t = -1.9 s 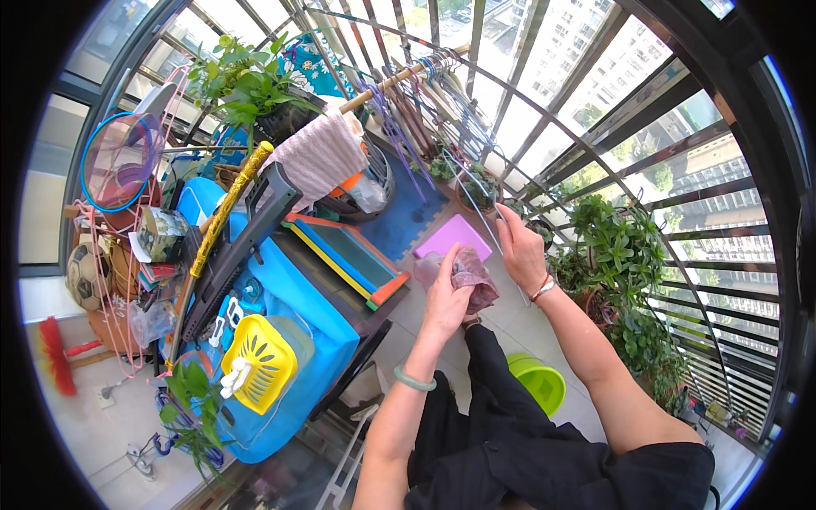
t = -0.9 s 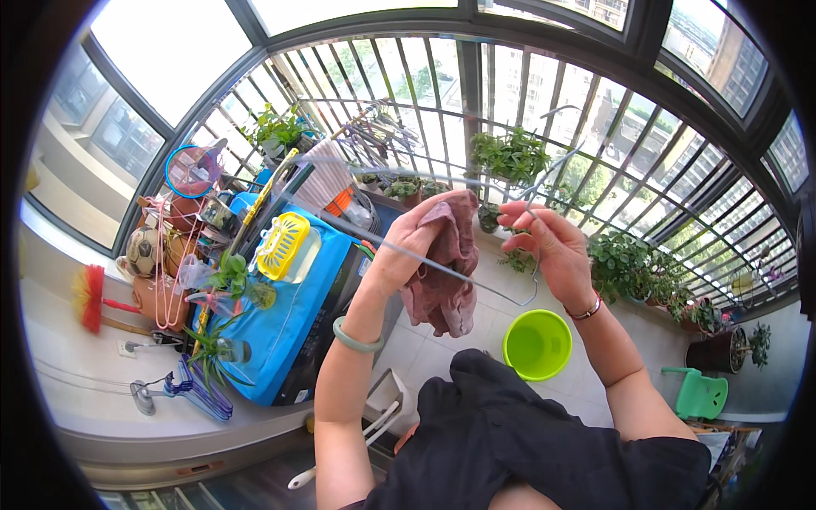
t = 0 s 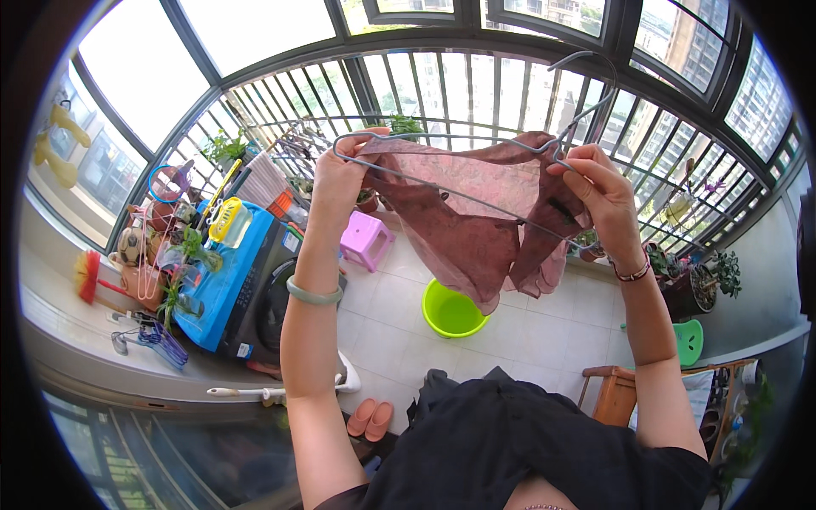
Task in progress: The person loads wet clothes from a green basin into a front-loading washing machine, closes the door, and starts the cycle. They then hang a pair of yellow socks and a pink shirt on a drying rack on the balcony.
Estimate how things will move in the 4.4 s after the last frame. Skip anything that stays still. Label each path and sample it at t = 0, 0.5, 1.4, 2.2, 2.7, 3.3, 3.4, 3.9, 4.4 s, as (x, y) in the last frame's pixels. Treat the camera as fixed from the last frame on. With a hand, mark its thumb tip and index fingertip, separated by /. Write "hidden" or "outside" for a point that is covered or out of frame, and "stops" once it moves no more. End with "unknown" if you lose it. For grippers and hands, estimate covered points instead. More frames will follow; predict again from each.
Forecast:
pink sheer shirt: (469, 227) (495, 282) (502, 318) (506, 324) (542, 297) (547, 261) (549, 263) (563, 302) (582, 281)
gray-blue wire hanger: (510, 176) (555, 246) (575, 271) (571, 250) (585, 220) (573, 110) (577, 106) (596, 107) (647, 5)
left hand: (378, 147)/(387, 133) (399, 169)/(400, 153) (407, 238)/(421, 207) (558, 235)/(541, 190) (533, 139)/(523, 126) (470, 29)/(475, 18) (462, 20)/(467, 6) (495, 62)/(494, 39) outside
right hand: (567, 175)/(556, 168) (629, 224)/(629, 214) (650, 256)/(652, 241) (611, 236)/(607, 222) (682, 231)/(655, 225) (700, 239)/(696, 222) (713, 232)/(714, 218) (731, 177)/(717, 143) unknown

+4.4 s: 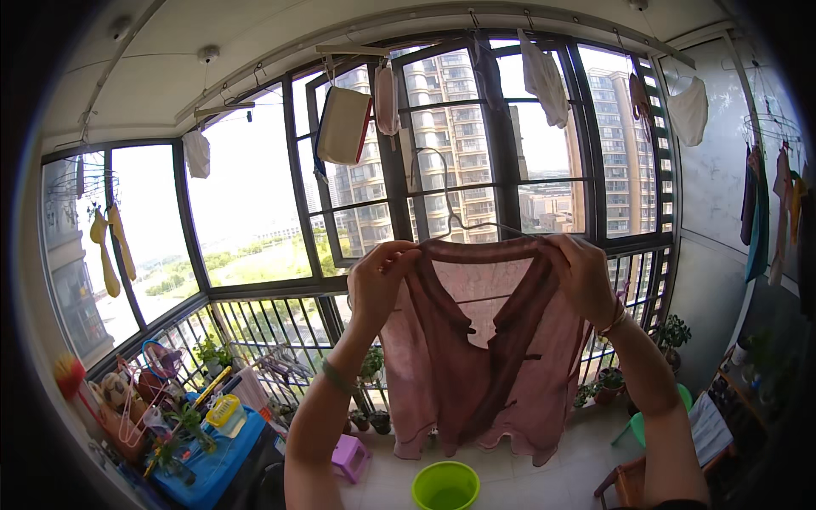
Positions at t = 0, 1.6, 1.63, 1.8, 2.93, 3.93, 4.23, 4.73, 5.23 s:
pink sheer shirt: (478, 351) (472, 325) (473, 325) (475, 328) (504, 286) (478, 257) (469, 249) (477, 235) (456, 175)
gray-blue wire hanger: (465, 252) (461, 221) (461, 218) (467, 231) (485, 184) (465, 180) (453, 166) (461, 147) (434, 84)
left hand: (409, 254)/(407, 246) (401, 224)/(391, 217) (405, 224)/(394, 217) (406, 224)/(395, 216) (405, 205)/(412, 208) (410, 188)/(416, 196) (409, 172)/(416, 180) (413, 165)/(428, 165) (406, 177)/(413, 169)
right hand: (543, 248)/(547, 242) (524, 224)/(532, 195) (523, 220)/(534, 193) (528, 205)/(550, 205) (582, 183)/(570, 184) (536, 195)/(529, 188) (522, 185)/(513, 175) (526, 148)/(526, 170) (478, 67)/(484, 88)

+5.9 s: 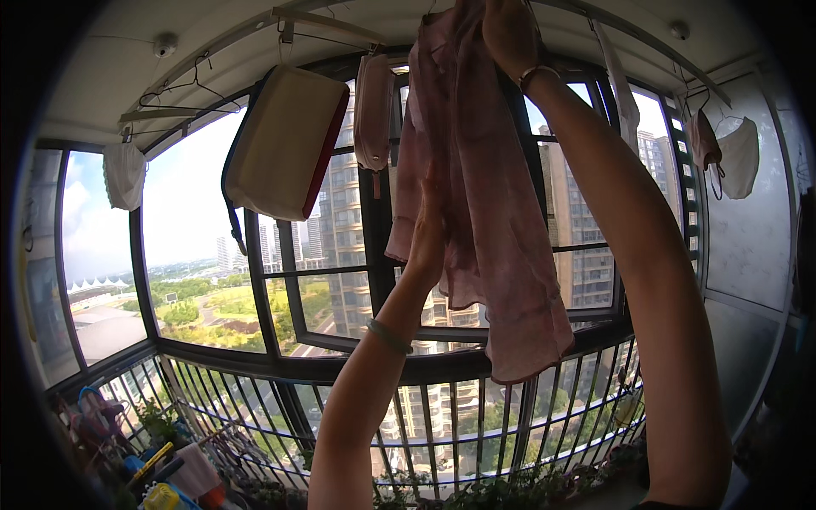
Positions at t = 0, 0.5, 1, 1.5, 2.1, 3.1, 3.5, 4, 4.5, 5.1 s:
pink sheer shirt: (474, 198) (467, 223) (520, 292) (534, 345) hidden hidden hidden hidden (425, 360) hidden
gray-blue wire hanger: (440, 19) (440, 41) hidden hidden hidden hidden hidden hidden hidden hidden
left hand: (423, 181)/(433, 164) (433, 216)/(442, 198) (433, 284)/(433, 251) (449, 348)/(454, 342) (422, 358)/(438, 346) (427, 395)/(427, 368) (440, 401)/(424, 372) (390, 442)/(414, 426) outside/(426, 492) unknown
right hand: outside/(484, 6) (477, 10)/(483, 17) (536, 205)/(514, 210) (577, 341)/(544, 335) (561, 351)/(541, 356) (552, 396)/(530, 400) (571, 428)/(553, 427) (569, 449)/(552, 452) (542, 458)/(497, 457) unknown

